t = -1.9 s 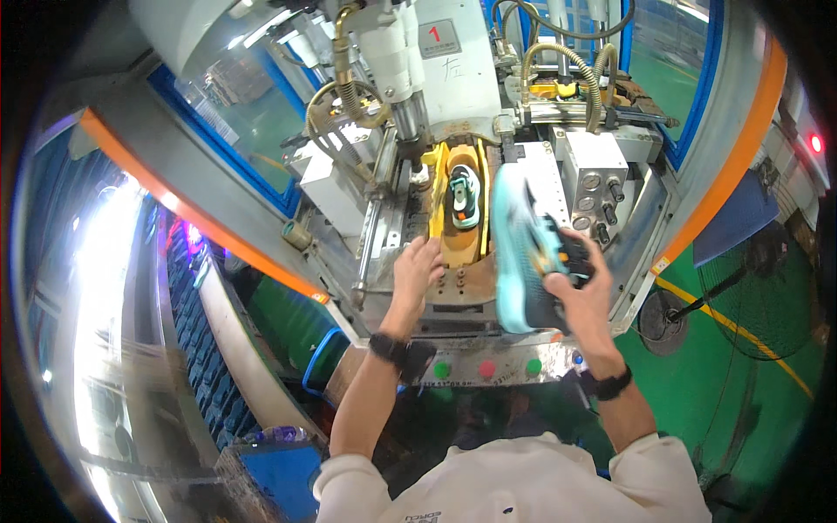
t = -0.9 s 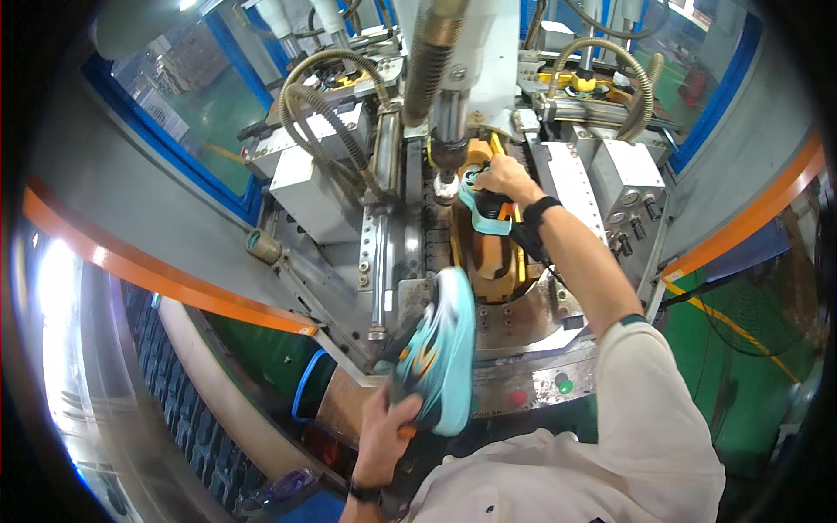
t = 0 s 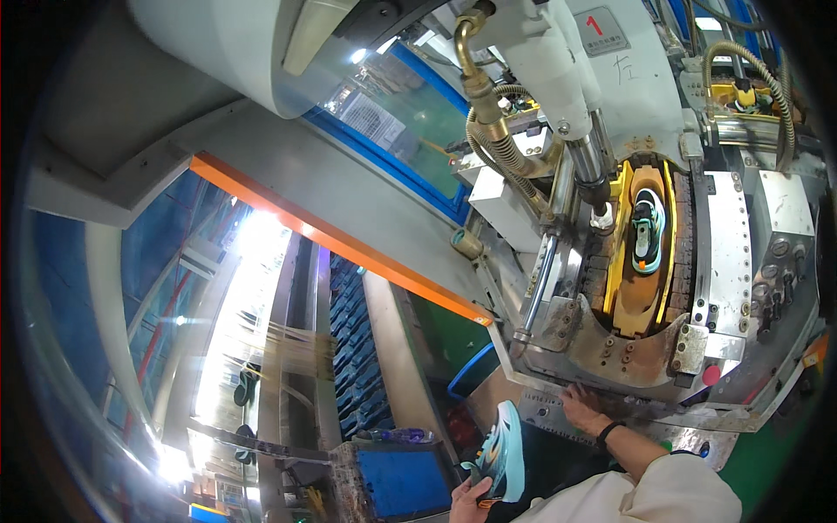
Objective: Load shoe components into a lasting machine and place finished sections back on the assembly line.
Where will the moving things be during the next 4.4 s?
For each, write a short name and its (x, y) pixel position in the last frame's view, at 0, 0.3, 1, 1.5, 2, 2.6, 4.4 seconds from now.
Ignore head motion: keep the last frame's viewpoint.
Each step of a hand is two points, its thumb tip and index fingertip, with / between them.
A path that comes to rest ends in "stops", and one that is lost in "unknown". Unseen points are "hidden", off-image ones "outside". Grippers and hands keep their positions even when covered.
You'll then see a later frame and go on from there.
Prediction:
black and turquoise sneaker: (498, 455) (499, 470) outside outside outside outside outside
black and turquoise sneaker: hidden hidden (247, 435) (247, 435) (247, 435) (252, 403) (764, 357)
left hand: (487, 478)/(489, 470) (490, 492)/(490, 483) outside outside outside outside (658, 235)/(641, 238)
right hand: (566, 406)/(565, 398) (565, 406)/(565, 396) (576, 389)/(574, 381) (379, 429)/(376, 423) (252, 405)/(238, 399) (256, 393)/(256, 378) (762, 393)/(791, 348)

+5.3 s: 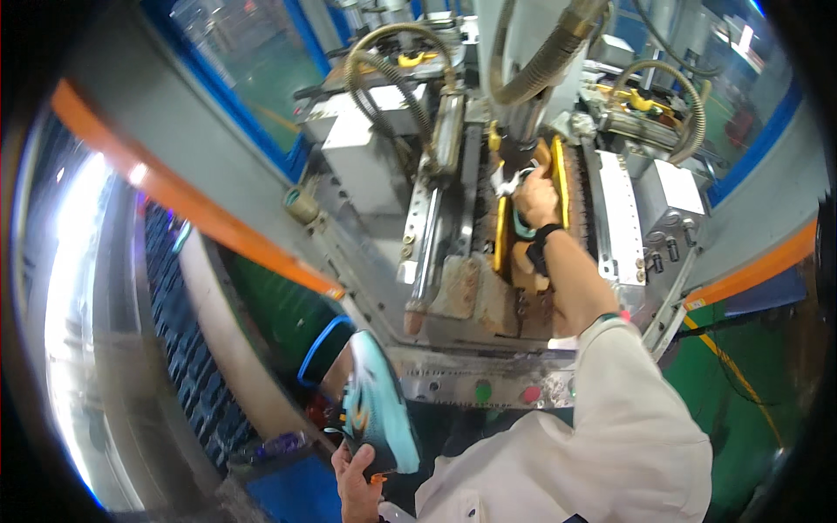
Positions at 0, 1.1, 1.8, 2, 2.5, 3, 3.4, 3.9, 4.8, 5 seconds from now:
black and turquoise sneaker: (375, 405) outside outside stops
black and turquoise sneaker: hidden hidden hidden hidden hidden hidden outside outside outside (269, 508)
left hand: (371, 450)/(365, 431) outside outside unknown
right hand: (524, 188)/(544, 171) (470, 334)/(466, 326) (282, 420)/(278, 414) (238, 475)/(229, 473) (246, 499)/(236, 498) (243, 508)/(233, 504) outside outside outside outside/(255, 513)

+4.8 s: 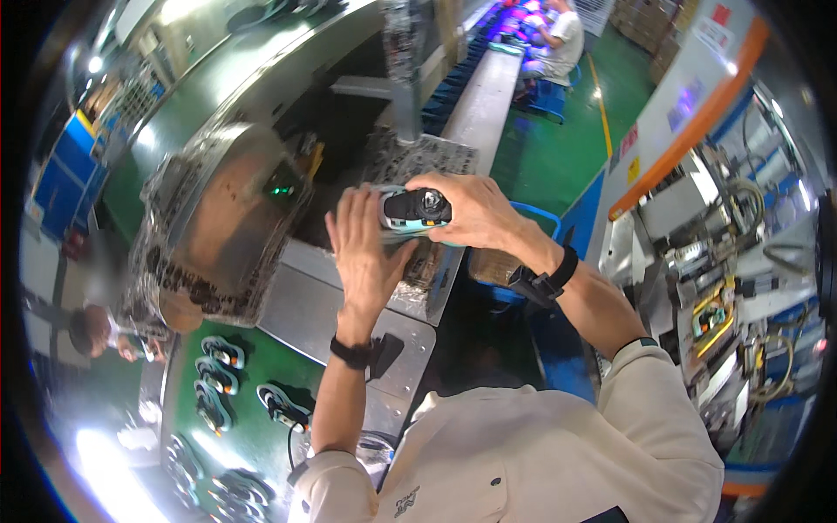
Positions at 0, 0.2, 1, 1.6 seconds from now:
black and turquoise sneaker: (413, 211) (495, 208) (734, 396) (733, 362)
left hand: (418, 246)/(382, 196) (487, 256)/(437, 197) (710, 333)/(697, 313) (708, 331)/(705, 331)
right hand: (439, 235)/(420, 190) (520, 222)/(524, 192) (731, 415)/(739, 417) (744, 356)/(744, 363)

